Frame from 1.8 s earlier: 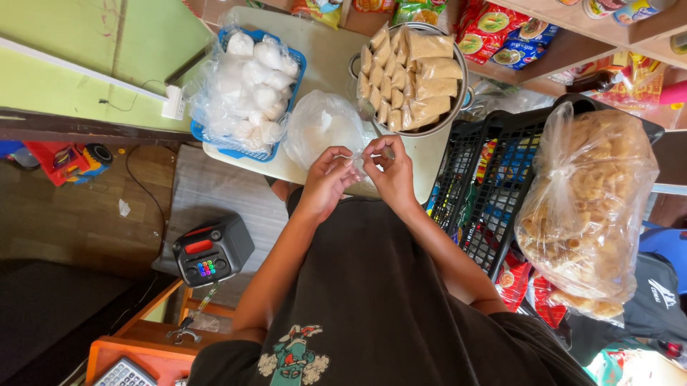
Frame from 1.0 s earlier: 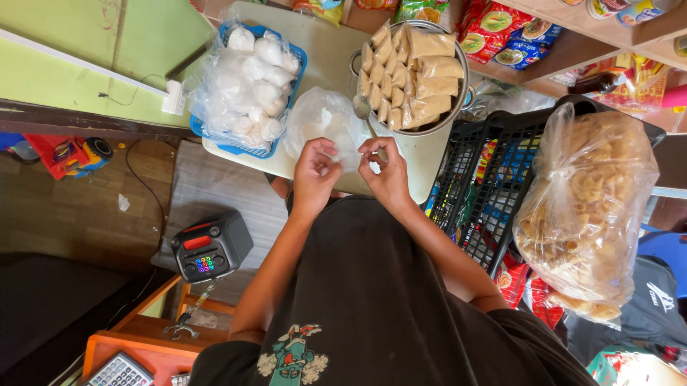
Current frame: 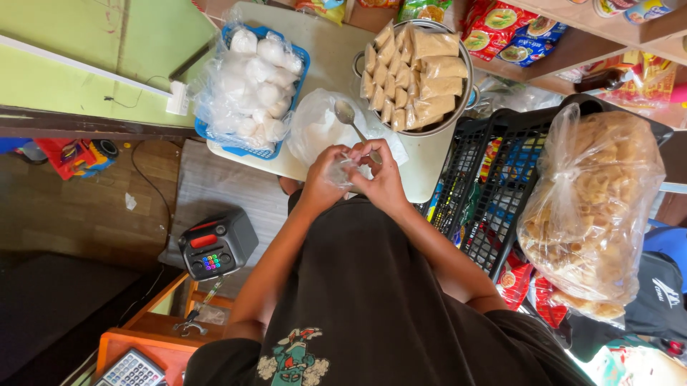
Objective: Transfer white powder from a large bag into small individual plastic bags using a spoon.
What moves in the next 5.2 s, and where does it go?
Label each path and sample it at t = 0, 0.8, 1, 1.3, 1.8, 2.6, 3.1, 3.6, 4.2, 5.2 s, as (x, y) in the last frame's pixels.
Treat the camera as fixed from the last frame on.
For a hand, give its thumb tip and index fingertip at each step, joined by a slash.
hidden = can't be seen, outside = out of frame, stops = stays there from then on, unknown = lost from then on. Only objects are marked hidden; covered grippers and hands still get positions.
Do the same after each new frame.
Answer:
metal spoon: (359, 132) (358, 124) (356, 122) (357, 113) (355, 117) (364, 108) (308, 107) (307, 106) (328, 98) (293, 90)
small clear plastic bag: (346, 173) (309, 144) (308, 129) (304, 112) (289, 116) (302, 107) (297, 109) (298, 112) (290, 111) (287, 107)
large bag of white powder: (326, 128) (326, 128) (333, 104) (331, 86) (321, 87) (302, 76) stops
left hand: (357, 178)/(346, 150) (322, 138)/(314, 144) (322, 123)/(321, 134) (320, 111)/(326, 118) (303, 127)/(296, 110) (307, 115)/(303, 91) (311, 116)/(302, 93) (313, 117)/(306, 98) (303, 121)/(303, 106) (301, 128)/(303, 106)
right hand: (351, 170)/(363, 153) (362, 123)/(361, 123) (362, 120)/(361, 119) (362, 115)/(363, 113) (365, 115)/(359, 114) (394, 107)/(381, 111) (312, 102)/(311, 100) (310, 115)/(310, 107) (342, 107)/(336, 104) (286, 114)/(292, 112)

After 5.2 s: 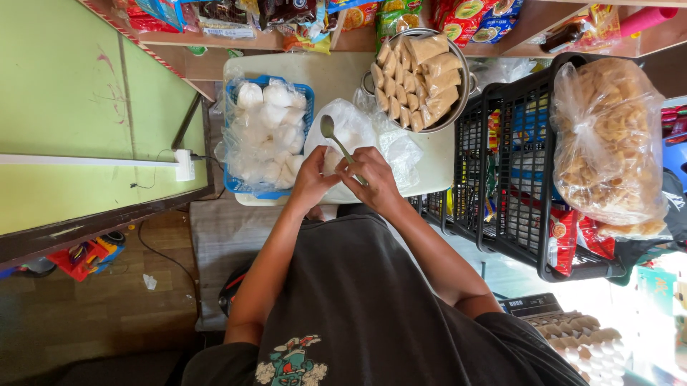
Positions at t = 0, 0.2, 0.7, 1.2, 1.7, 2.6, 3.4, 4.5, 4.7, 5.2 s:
metal spoon: (342, 149) (342, 155) (354, 136) (365, 124) (359, 138) (374, 137) (344, 162) (363, 153) (358, 154) (381, 139)
small clear plastic bag: (332, 163) (332, 167) (336, 171) (329, 169) (300, 173) (313, 162) (325, 162) (299, 172) (302, 171) (310, 165)
left hand: (342, 175)/(338, 155) (342, 176)/(343, 162) (347, 176)/(343, 160) (343, 173)/(337, 161) (316, 176)/(308, 168) (328, 165)/(316, 149) (340, 165)/(330, 153) (316, 173)/(306, 165) (318, 172)/(309, 164) (328, 167)/(316, 156)
right hand: (339, 171)/(350, 170) (339, 179)/(349, 176) (340, 169)/(357, 149) (362, 149)/(368, 139) (367, 140)/(363, 135) (395, 131)/(385, 135) (350, 166)/(344, 158) (373, 149)/(366, 150) (370, 149)/(362, 151) (403, 133)/(392, 136)

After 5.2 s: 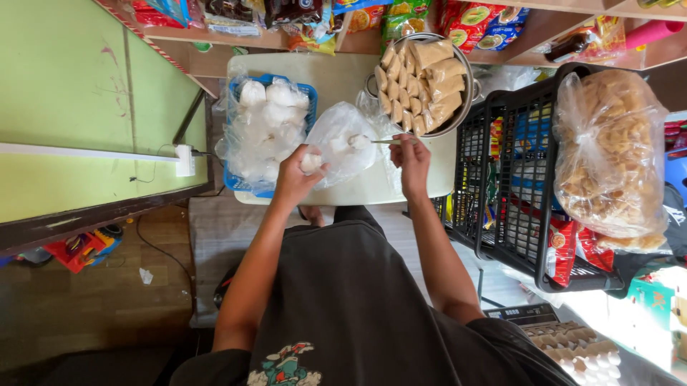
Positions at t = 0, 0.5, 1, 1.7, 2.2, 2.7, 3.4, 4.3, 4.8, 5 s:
metal spoon: (383, 142) (360, 157) (384, 139) (372, 130) (368, 140) (402, 131) (389, 123) (363, 145) (401, 120) (393, 121)
small clear plastic bag: (311, 163) (324, 163) (312, 165) (312, 161) (324, 142) (334, 134) (328, 133) (316, 133) (329, 131) (333, 133)
left hand: (328, 166)/(317, 154) (342, 169)/(331, 151) (328, 169)/(318, 156) (329, 162)/(317, 149) (339, 147)/(329, 132) (350, 142)/(342, 125) (345, 142)/(337, 124) (333, 140)/(324, 121) (343, 141)/(336, 121) (347, 142)/(341, 121)
right hand: (405, 136)/(394, 139) (377, 149)/(370, 152) (410, 138)/(399, 140) (378, 132)/(375, 128) (378, 136)/(373, 138) (427, 123)/(416, 128) (407, 128)/(398, 129) (372, 139)/(367, 142) (427, 109)/(415, 116) (419, 111)/(409, 116)

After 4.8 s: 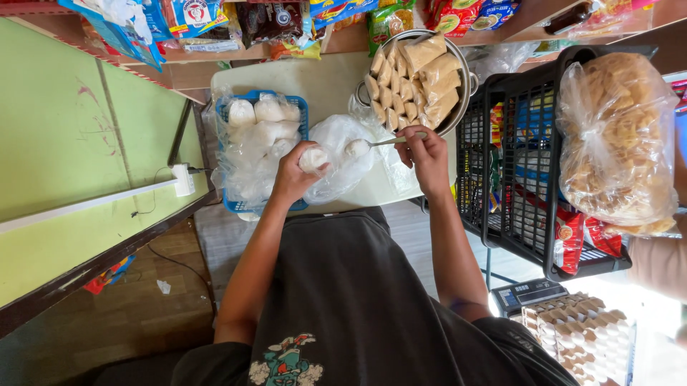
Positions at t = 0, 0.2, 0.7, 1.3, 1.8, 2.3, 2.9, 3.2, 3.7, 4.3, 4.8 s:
metal spoon: (384, 143) (374, 150) (369, 161) (402, 158) (410, 160) (413, 160) (381, 162) (373, 152) (409, 155) stops
small clear plastic bag: (313, 160) (317, 161) (318, 163) (297, 133) (303, 131) (298, 142) hidden hidden hidden hidden hidden
large bag of white powder: (339, 157) (339, 157) (339, 157) (339, 157) (339, 157) (339, 157) (346, 155) (341, 157) (373, 165) (370, 166) (360, 178)
left hand: (329, 167)/(319, 148) (333, 168)/(324, 148) (336, 171)/(328, 152) (294, 122)/(308, 113) (287, 118)/(299, 114) (286, 137)/(292, 132) (342, 169)/(324, 138) (325, 156)/(329, 155) (374, 150)/(376, 147) (368, 163)/(373, 124) (368, 141)/(362, 146)
right hand: (409, 130)/(398, 137) (400, 138)/(391, 142) (388, 167)/(383, 163) (438, 159)/(426, 158) (443, 161)/(430, 160) (444, 163)/(431, 161) (366, 168)/(380, 174) (364, 167)/(374, 160) (405, 171)/(408, 167) (408, 169)/(410, 168) (414, 175)/(413, 168)

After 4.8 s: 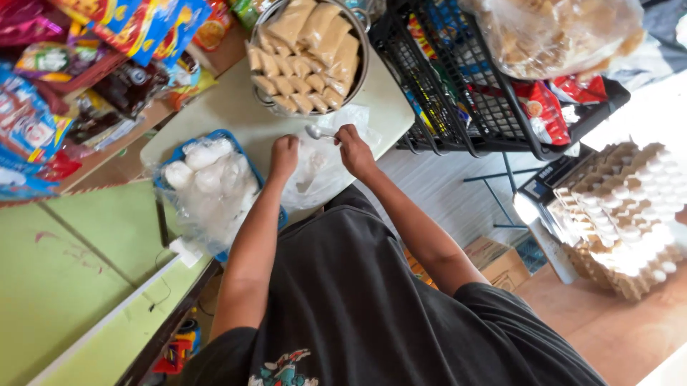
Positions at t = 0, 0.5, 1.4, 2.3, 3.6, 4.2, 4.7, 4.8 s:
metal spoon: (328, 135) (355, 141) (387, 126) (387, 120) (412, 110) (426, 103) (455, 116) (450, 117)
large bag of white powder: (315, 169) (309, 161) (296, 162) stops
small clear plastic bag: hidden hidden (367, 145) (364, 150) (384, 149) (397, 147) (421, 147) (417, 147)
left hand: (294, 136)/(294, 142) (297, 138)/(284, 118) (354, 184)/(341, 178) (355, 154)/(352, 152) (368, 168)/(347, 139) (351, 146)/(350, 139) (396, 158)/(385, 129) (391, 151)/(374, 126)
right hand: (344, 146)/(337, 141) (346, 161)/(356, 139) (379, 136)/(389, 136) (369, 139)/(384, 134) (391, 135)/(406, 127) (404, 126)/(419, 121) (431, 136)/(446, 131) (428, 139)/(443, 134)

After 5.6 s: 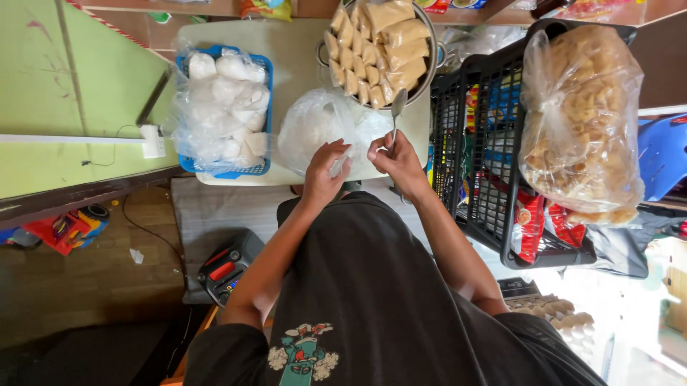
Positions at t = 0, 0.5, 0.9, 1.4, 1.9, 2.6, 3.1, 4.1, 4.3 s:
metal spoon: (394, 125) (361, 132) (343, 131) (338, 133) (340, 133) (341, 128) (335, 135) (328, 147) (321, 147)
small clear plastic bag: (356, 153) (328, 159) (307, 160) (306, 154) (304, 158) (274, 160) (269, 159) (283, 150) (285, 152)
left hand: (349, 162)/(345, 154) (318, 154)/(308, 155) (317, 172)/(302, 155) (309, 159)/(293, 153) (311, 185)/(298, 132) (291, 166)/(284, 150) (284, 162)/(275, 145) (296, 155)/(287, 133) (298, 158)/(290, 134)
right hand: (370, 153)/(388, 148) (341, 163)/(357, 155) (323, 158)/(338, 152) (323, 163)/(337, 155) (325, 163)/(336, 157) (350, 136)/(347, 132) (340, 136)/(336, 134) (342, 145)/(335, 143) (334, 148)/(327, 144)

